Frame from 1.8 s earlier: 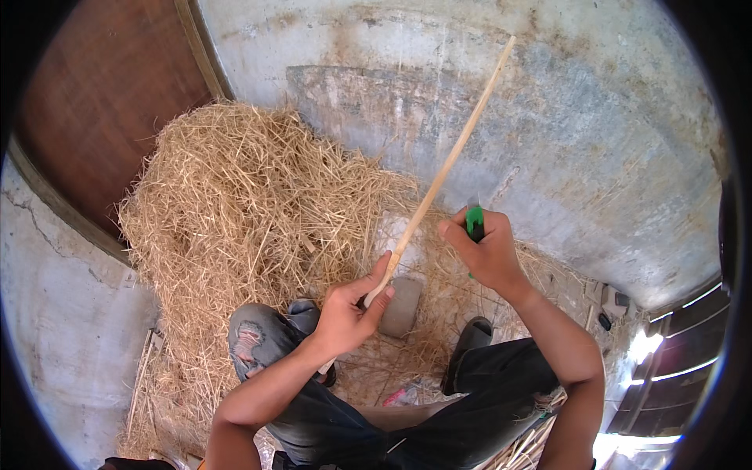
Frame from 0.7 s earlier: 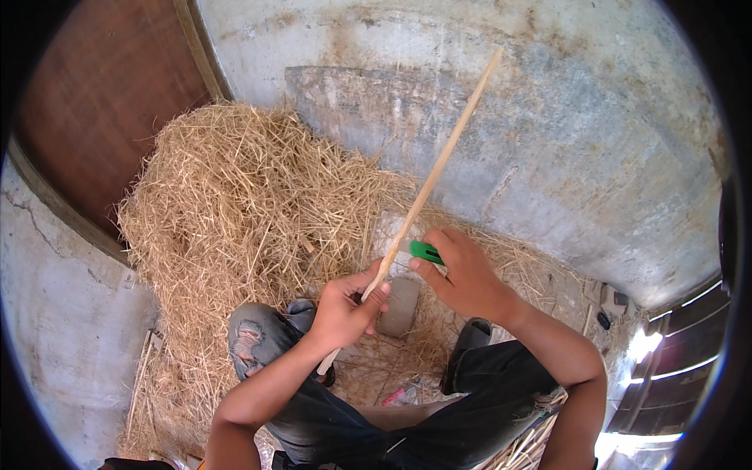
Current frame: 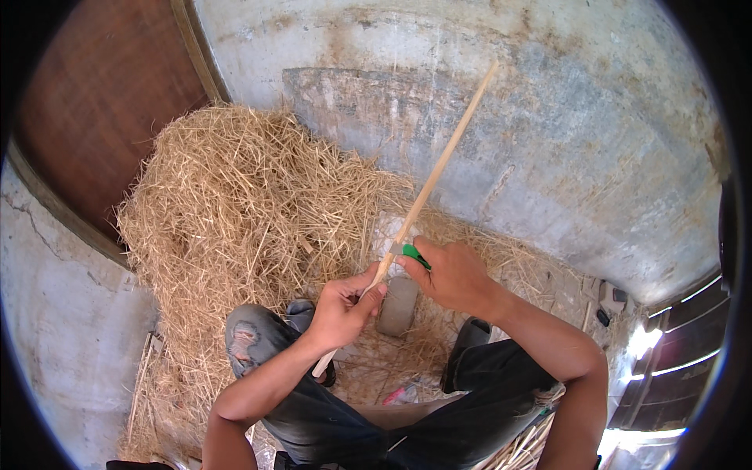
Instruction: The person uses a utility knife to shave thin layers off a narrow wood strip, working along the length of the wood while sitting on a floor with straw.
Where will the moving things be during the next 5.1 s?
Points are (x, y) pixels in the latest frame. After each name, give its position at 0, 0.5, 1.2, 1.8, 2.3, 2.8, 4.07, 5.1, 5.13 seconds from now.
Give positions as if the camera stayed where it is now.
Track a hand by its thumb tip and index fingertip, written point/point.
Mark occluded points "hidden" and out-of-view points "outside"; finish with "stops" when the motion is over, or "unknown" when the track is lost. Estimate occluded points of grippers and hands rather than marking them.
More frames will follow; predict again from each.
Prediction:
narrow wood strip: (414, 214) (412, 273) (381, 213) (402, 224) (410, 269) (359, 273) (389, 282) (386, 262) (389, 257)
green utility knife: (415, 255) (502, 190) (460, 223) (400, 264) (490, 181) (524, 216) (448, 213) (441, 245) (431, 256)
left hand: (385, 289)/(389, 262) (359, 347)/(367, 326) (349, 299)/(350, 273) (375, 297)/(376, 272) (353, 354)/(358, 330) (306, 383)/(310, 361) (352, 351)/(362, 338) (344, 355)/(348, 333) (349, 353)/(352, 329)
right hand: (405, 262)/(423, 261) (495, 189)/(498, 200) (446, 226)/(452, 229) (389, 270)/(405, 268) (486, 179)/(482, 183) (518, 208)/(523, 230) (439, 215)/(443, 223) (428, 251)/(437, 256) (421, 261)/(432, 266)

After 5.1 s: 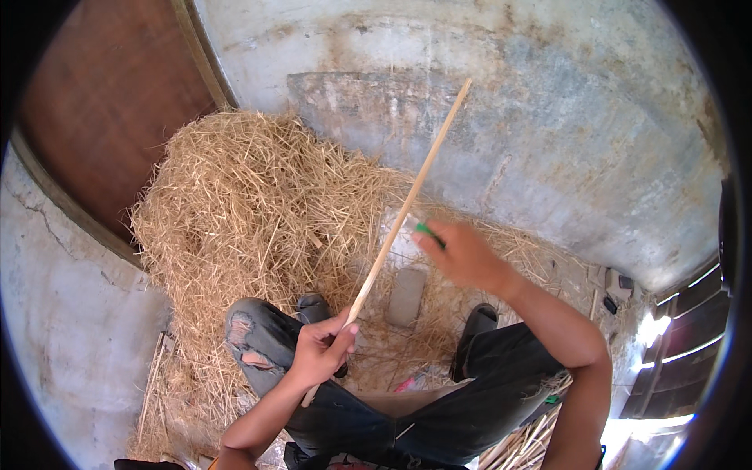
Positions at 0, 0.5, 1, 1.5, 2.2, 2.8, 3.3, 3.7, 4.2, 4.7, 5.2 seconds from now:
narrow wood strip: (390, 237) (395, 236) (401, 295) (405, 246) (424, 323) (385, 250) (386, 242) (397, 241) (407, 284) (407, 307) (377, 308)
green utility knife: (429, 234) (395, 282) (491, 191) (404, 290) (548, 178) (470, 298) (481, 252) (413, 277) (457, 222) (506, 189) (552, 185)
left hand: (355, 329)/(358, 307) (374, 314)/(371, 289) (357, 369)/(359, 349) (376, 324)/(373, 299) (335, 401)/(340, 383) (356, 339)/(361, 318) (363, 323)/(373, 311) (374, 317)/(385, 307) (372, 365)/(380, 341) (346, 397)/(356, 377) (319, 403)/(324, 384)
right hand: (419, 238)/(431, 244) (388, 285)/(405, 283) (480, 191)/(481, 203) (393, 302)/(412, 297) (542, 172)/(538, 177) (478, 302)/(484, 294) (486, 257)/(488, 247) (409, 284)/(432, 291) (450, 225)/(466, 238) (496, 191)/(506, 212) (547, 183)/(547, 199)

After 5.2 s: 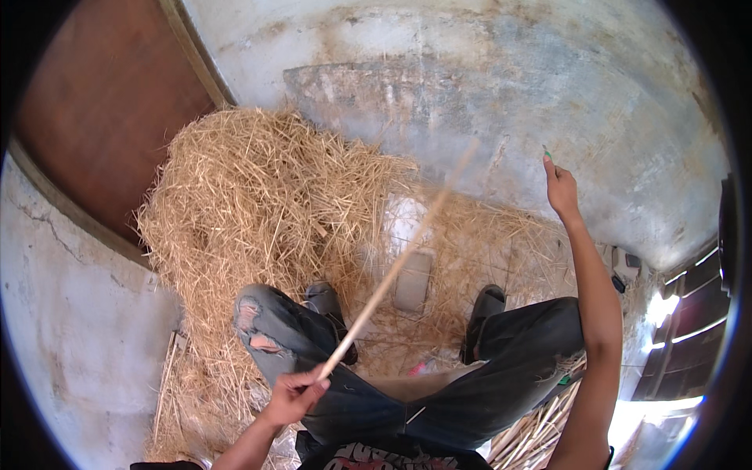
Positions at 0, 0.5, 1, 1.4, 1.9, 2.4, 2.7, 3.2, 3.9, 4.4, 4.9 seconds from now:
narrow wood strip: (382, 289) (394, 244) (393, 254) (386, 261) (379, 286) (395, 240) (407, 271) (390, 296) (450, 234) (407, 237) (413, 235)
green utility knife: (550, 160) (411, 260) (409, 267) (436, 202) (538, 160) (401, 287) (445, 225) (518, 176) (417, 291) (455, 209) (439, 225)
left hand: (328, 386)/(332, 367) (363, 335)/(362, 312) (364, 350)/(364, 328) (356, 353)/(356, 331) (340, 380)/(339, 360) (377, 317)/(374, 296) (376, 344)/(377, 330) (356, 386)/(355, 368) (385, 351)/(383, 324) (385, 327)/(384, 303) (394, 322)/(394, 299)
right hand: (544, 158)/(546, 175) (408, 264)/(426, 264) (411, 268)/(430, 266) (432, 208)/(446, 215) (531, 161)/(535, 178) (398, 291)/(416, 287) (439, 223)/(456, 237) (512, 175)/(519, 179) (415, 279)/(437, 287) (452, 208)/(468, 230) (424, 236)/(448, 254)

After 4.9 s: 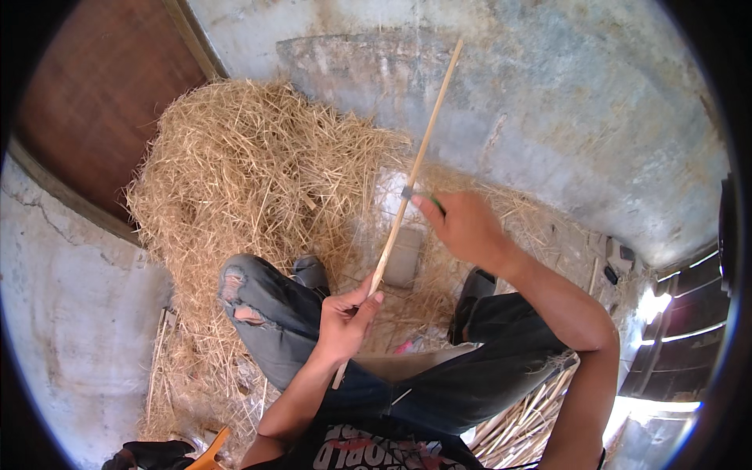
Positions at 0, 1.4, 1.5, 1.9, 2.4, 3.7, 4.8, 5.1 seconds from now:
narrow wood strip: (402, 208) (394, 204) (392, 205) (386, 197) (401, 203) (391, 189) (387, 204) (384, 205)
green utility knife: (429, 199) (415, 212) (396, 255) (404, 229) (409, 237) (396, 257) (394, 254) (393, 249)
left hand: (379, 299)/(379, 274) (374, 290)/(383, 274) (373, 288)/(382, 271) (370, 285)/(377, 265) (385, 285)/(380, 261) (375, 283)/(370, 260) (366, 289)/(361, 261) (361, 287)/(359, 260)
right hand: (413, 209)/(438, 230) (398, 226)/(421, 247) (394, 235)/(418, 253) (394, 244)/(410, 258) (395, 254)/(403, 253) (390, 270)/(416, 266) (388, 268)/(415, 263) (389, 256)/(409, 246)

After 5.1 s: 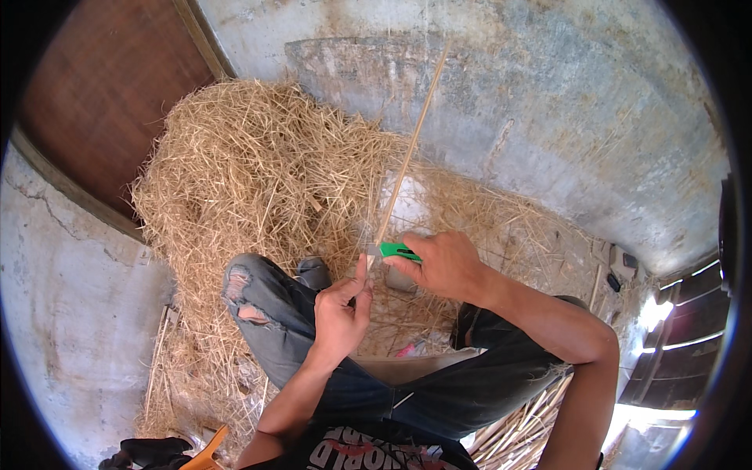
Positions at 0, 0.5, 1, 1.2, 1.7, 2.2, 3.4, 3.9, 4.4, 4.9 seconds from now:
narrow wood strip: (391, 207) (398, 263) (394, 226) (396, 219) (397, 275) (360, 249) (414, 291) (371, 245) (382, 242) (382, 264)
green utility knife: (399, 251) (493, 162) (398, 267) (401, 263) (495, 155) (492, 166) (535, 153) (428, 222) (395, 272) (455, 174)
left hand: (367, 289)/(365, 262) (361, 334)/(364, 314) (367, 308)/(365, 283) (362, 313)/(361, 286) (339, 359)/(343, 335) (329, 337)/(326, 315) (341, 381)/(347, 358) (342, 339)/(346, 313) (358, 325)/(359, 299) (341, 350)/(347, 323)
right hand: (395, 258)/(416, 248) (484, 164)/(495, 182) (391, 285)/(413, 278) (396, 276)/(414, 265) (485, 155)/(492, 173) (481, 170)/(488, 180) (525, 145)/(532, 166) (420, 229)/(436, 230) (388, 284)/(409, 275) (443, 181)/(458, 190)

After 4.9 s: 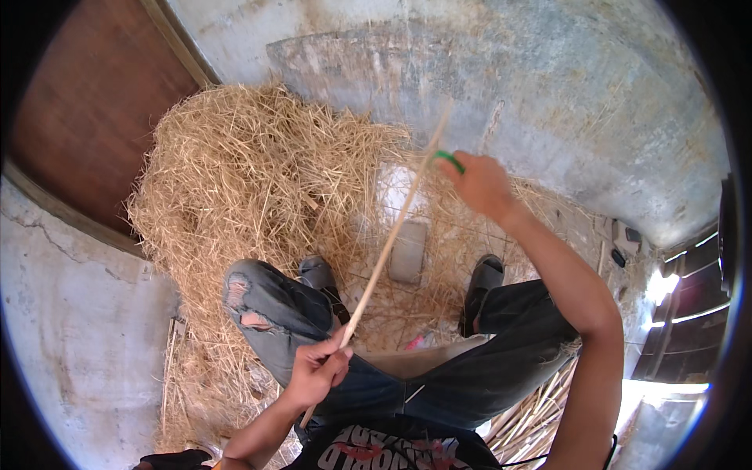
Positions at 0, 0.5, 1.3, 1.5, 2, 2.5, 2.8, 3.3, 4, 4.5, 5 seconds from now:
narrow wood strip: (383, 258) (353, 257) (398, 237) (396, 229) (390, 220) (392, 216) (393, 218) (392, 216) (387, 217) (420, 207) (412, 196)
green utility knife: (450, 160) (514, 130) (422, 224) (417, 232) (414, 209) (403, 249) (400, 257) (403, 252) (412, 238) (404, 272) (414, 243)
left hand: (348, 349)/(352, 321) (325, 368)/(326, 343) (373, 328)/(378, 301) (373, 326)/(376, 297) (370, 316)/(375, 289) (377, 309)/(377, 281) (381, 308)/(374, 281) (379, 309)/(367, 283) (373, 302)/(360, 278) (383, 302)/(381, 283) (379, 292)/(375, 267)
right hand: (439, 168)/(455, 176) (514, 133)/(518, 151) (411, 229)/(431, 235) (410, 228)/(431, 232) (397, 234)/(412, 232) (395, 257)/(407, 255) (394, 258)/(407, 252) (394, 250)/(415, 250) (389, 259)/(406, 253) (399, 282)/(402, 268) (398, 264)/(409, 253)

